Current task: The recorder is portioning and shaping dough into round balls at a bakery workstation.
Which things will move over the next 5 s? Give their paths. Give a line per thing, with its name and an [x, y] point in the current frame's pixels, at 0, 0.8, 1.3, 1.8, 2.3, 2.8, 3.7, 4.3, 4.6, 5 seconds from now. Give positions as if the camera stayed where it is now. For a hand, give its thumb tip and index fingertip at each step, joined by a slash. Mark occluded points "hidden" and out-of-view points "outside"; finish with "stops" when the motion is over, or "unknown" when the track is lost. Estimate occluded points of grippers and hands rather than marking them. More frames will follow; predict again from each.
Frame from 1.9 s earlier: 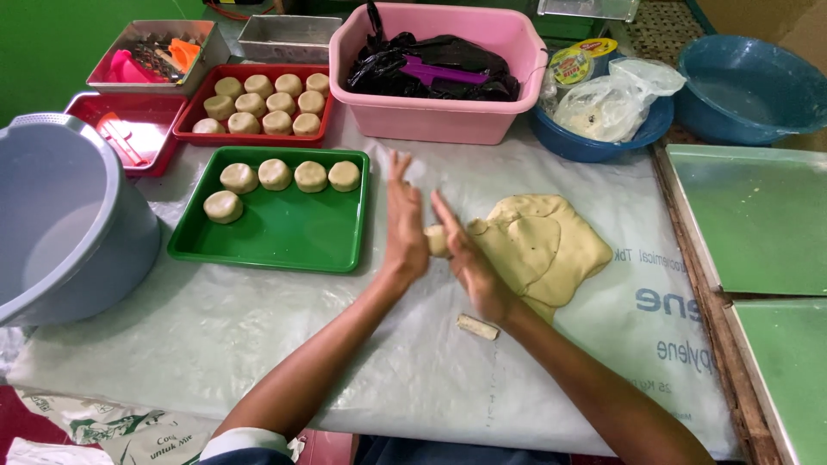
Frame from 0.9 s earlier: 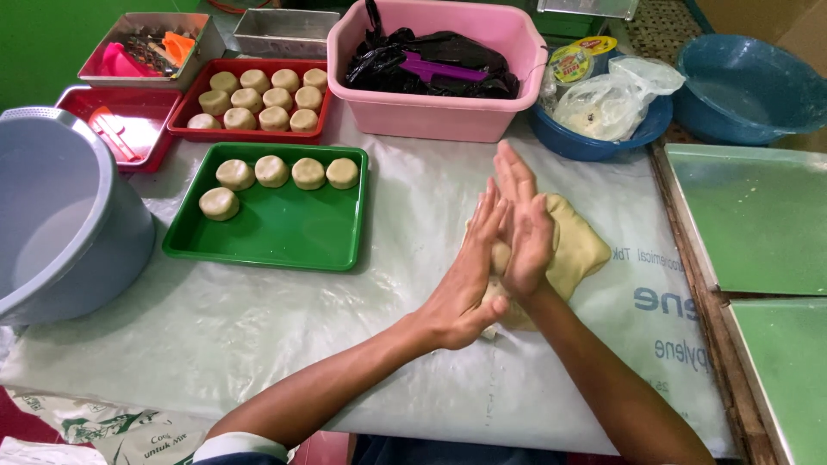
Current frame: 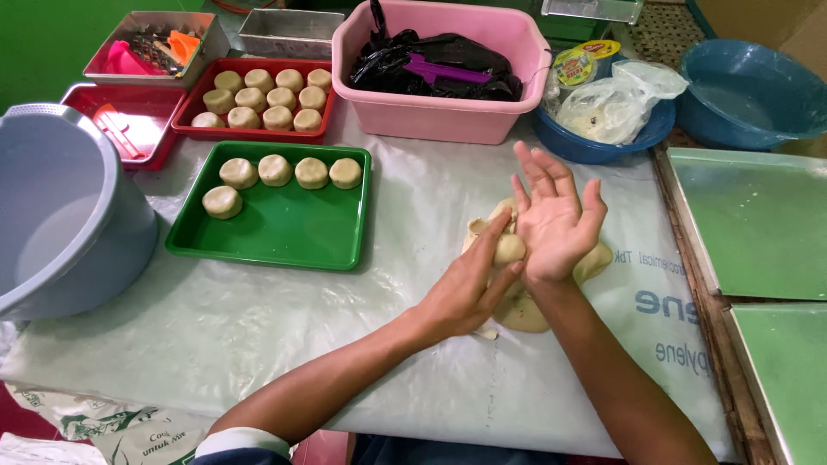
round dough ball: [509, 248] [458, 207] [460, 208] [473, 225] [462, 227] [467, 225] [470, 227] [468, 220] [463, 226] [464, 232]
left hand: [519, 274]/[508, 210] [466, 202]/[460, 196] [469, 206]/[454, 188] [479, 227]/[462, 190] [471, 216]/[453, 185] [483, 238]/[461, 186] [470, 213]/[454, 186] [477, 229]/[457, 190] [472, 215]/[459, 195] [477, 231]/[462, 200]
right hand: [601, 186]/[538, 148] [447, 228]/[458, 188] [449, 225]/[460, 192] [443, 235]/[448, 210] [439, 237]/[442, 211] [448, 236]/[445, 205] [442, 243]/[446, 209] [450, 240]/[444, 204] [442, 241]/[445, 210] [444, 246]/[444, 221]

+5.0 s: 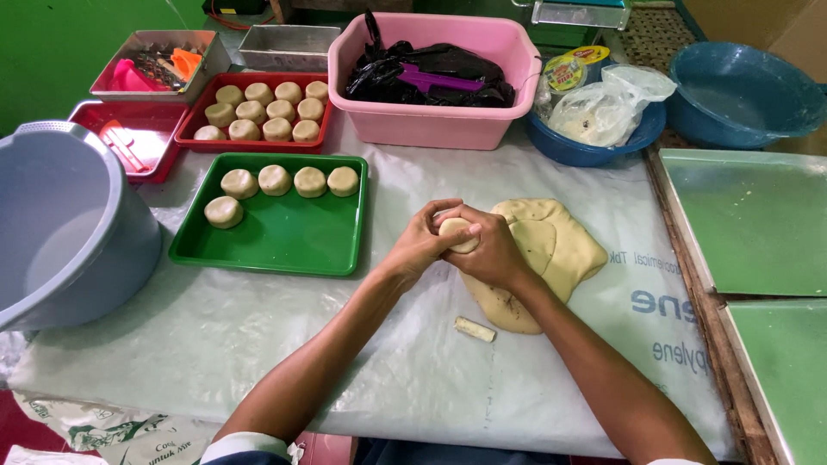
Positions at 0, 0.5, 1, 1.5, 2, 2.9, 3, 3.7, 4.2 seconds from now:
round dough ball: [459, 234] [451, 220] [450, 218] [454, 206] [458, 224] [462, 232] [462, 236] [463, 224] [467, 222]
left hand: [472, 233]/[457, 203] [467, 221]/[448, 191] [451, 200]/[448, 190] [434, 185]/[441, 205] [465, 218]/[444, 186] [463, 215]/[442, 182] [466, 222]/[441, 183] [466, 218]/[445, 190] [474, 232]/[454, 199]
right hand: [439, 248]/[439, 223] [442, 243]/[438, 199] [453, 222]/[441, 199] [448, 219]/[451, 196] [436, 240]/[441, 191] [434, 243]/[436, 214] [434, 245]/[437, 201] [441, 240]/[447, 192] [449, 236]/[453, 213]

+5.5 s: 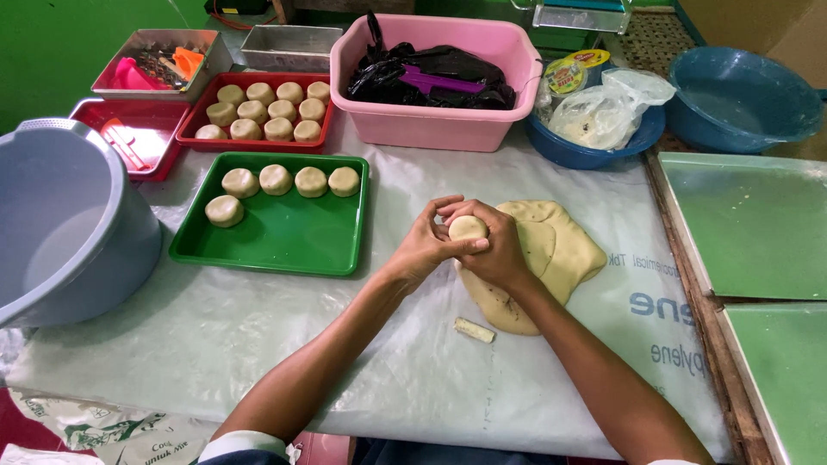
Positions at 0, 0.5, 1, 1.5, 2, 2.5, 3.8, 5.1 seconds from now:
round dough ball: [467, 231] [454, 225] [448, 220] [454, 229] [450, 220] [453, 213] [460, 229] [468, 229]
left hand: [481, 245]/[459, 198] [464, 215]/[449, 192] [460, 211]/[445, 193] [474, 241]/[449, 196] [467, 227]/[446, 191] [460, 209]/[449, 201] [475, 238]/[471, 227] [473, 232]/[463, 212]
right hand: [444, 240]/[446, 225] [447, 244]/[438, 207] [438, 242]/[448, 209] [441, 239]/[443, 219] [442, 242]/[441, 205] [450, 228]/[455, 196] [441, 239]/[438, 211] [439, 242]/[449, 215]

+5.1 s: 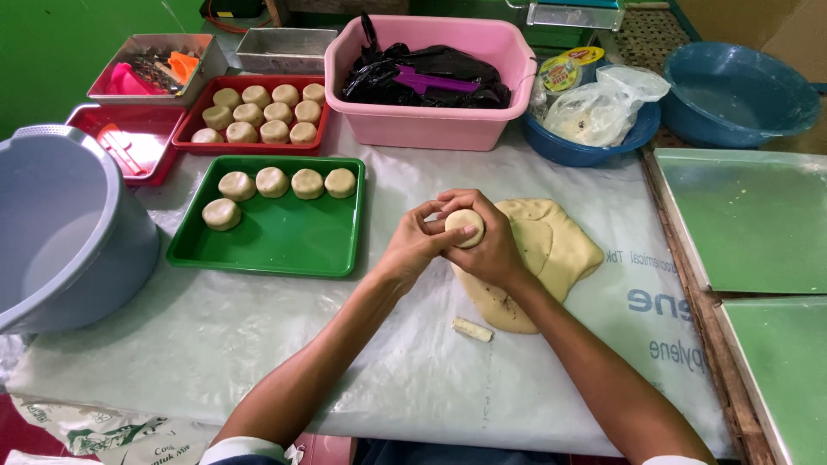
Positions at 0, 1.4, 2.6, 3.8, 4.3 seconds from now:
round dough ball: [464, 227] [451, 209] [446, 216] [455, 222] [460, 234]
left hand: [469, 230]/[459, 210] [436, 194]/[443, 201] [452, 195]/[462, 216] [472, 232]/[469, 228] [470, 229]/[467, 223]
right hand: [436, 241]/[444, 214] [438, 219]/[450, 183] [428, 233]/[444, 192] [433, 233]/[446, 210] [439, 241]/[439, 226]

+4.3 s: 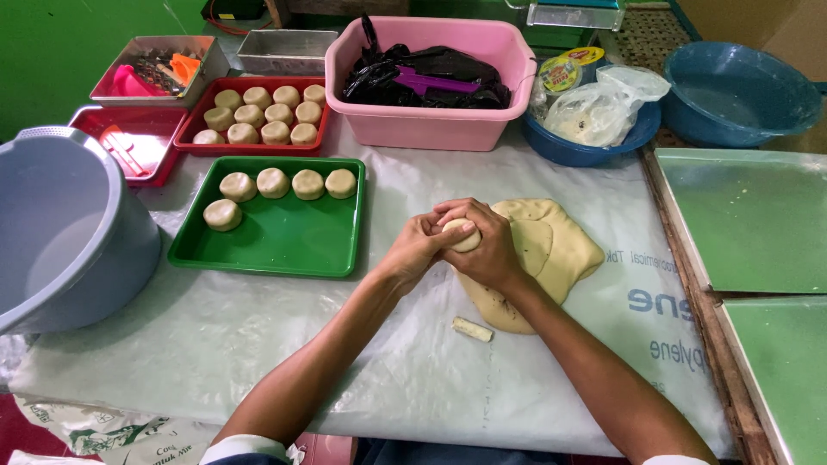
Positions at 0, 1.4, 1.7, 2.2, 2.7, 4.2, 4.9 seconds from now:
round dough ball: [460, 234] [285, 200] [262, 208] stops
left hand: [470, 229]/[468, 223] [465, 237]/[451, 214] [458, 242]/[444, 218] [452, 237]/[445, 242] [487, 260]/[462, 222] [525, 264]/[491, 204] [521, 266]/[513, 206]
right hand: [440, 241]/[439, 226] [258, 222]/[246, 189] [240, 224]/[232, 198] [305, 172]/[286, 156] [464, 201]/[459, 202] [496, 166]/[499, 215] [535, 150]/[532, 202]

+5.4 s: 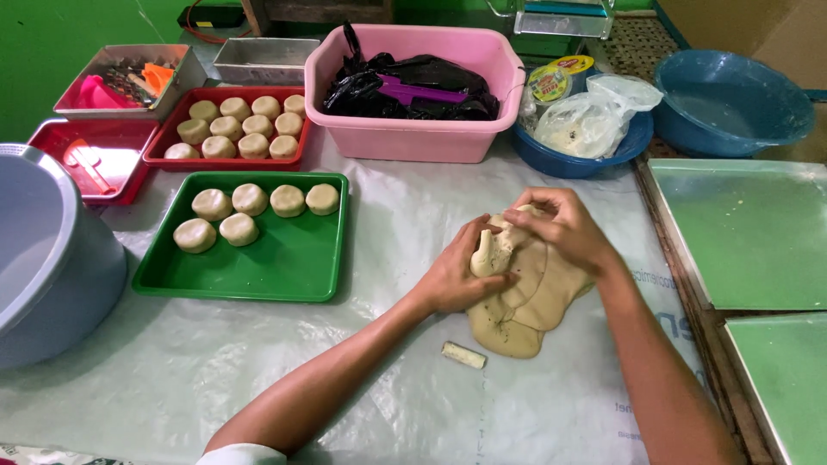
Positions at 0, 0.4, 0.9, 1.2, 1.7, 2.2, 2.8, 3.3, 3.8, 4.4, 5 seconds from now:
rough dough chunk: [522, 217] [525, 224] [519, 225] [506, 233] [518, 235] [535, 223] [533, 226] [533, 226] [532, 226] [531, 226] [524, 204]
small dough piece: [487, 256] [488, 255] [488, 253] [485, 253] [488, 257] [484, 252] [482, 255] [485, 249] [484, 245] [483, 247] [449, 217]
left hand: [511, 281]/[497, 233] [510, 281]/[497, 227] [511, 280]/[491, 223] [517, 276]/[489, 217] [520, 276]/[508, 230] [507, 255]/[501, 251] [506, 254]/[505, 258] [502, 243]/[488, 263] [504, 244]/[478, 267] [502, 244]/[478, 269] [432, 201]/[457, 226]
right hand: [503, 221]/[505, 223] [506, 251]/[502, 210] [499, 239]/[509, 235] [490, 247]/[502, 238] [492, 249]/[498, 236] [519, 208]/[502, 202] [511, 213]/[502, 201] [507, 210]/[499, 210] [506, 206]/[498, 209] [507, 204]/[500, 207] [538, 181]/[510, 168]

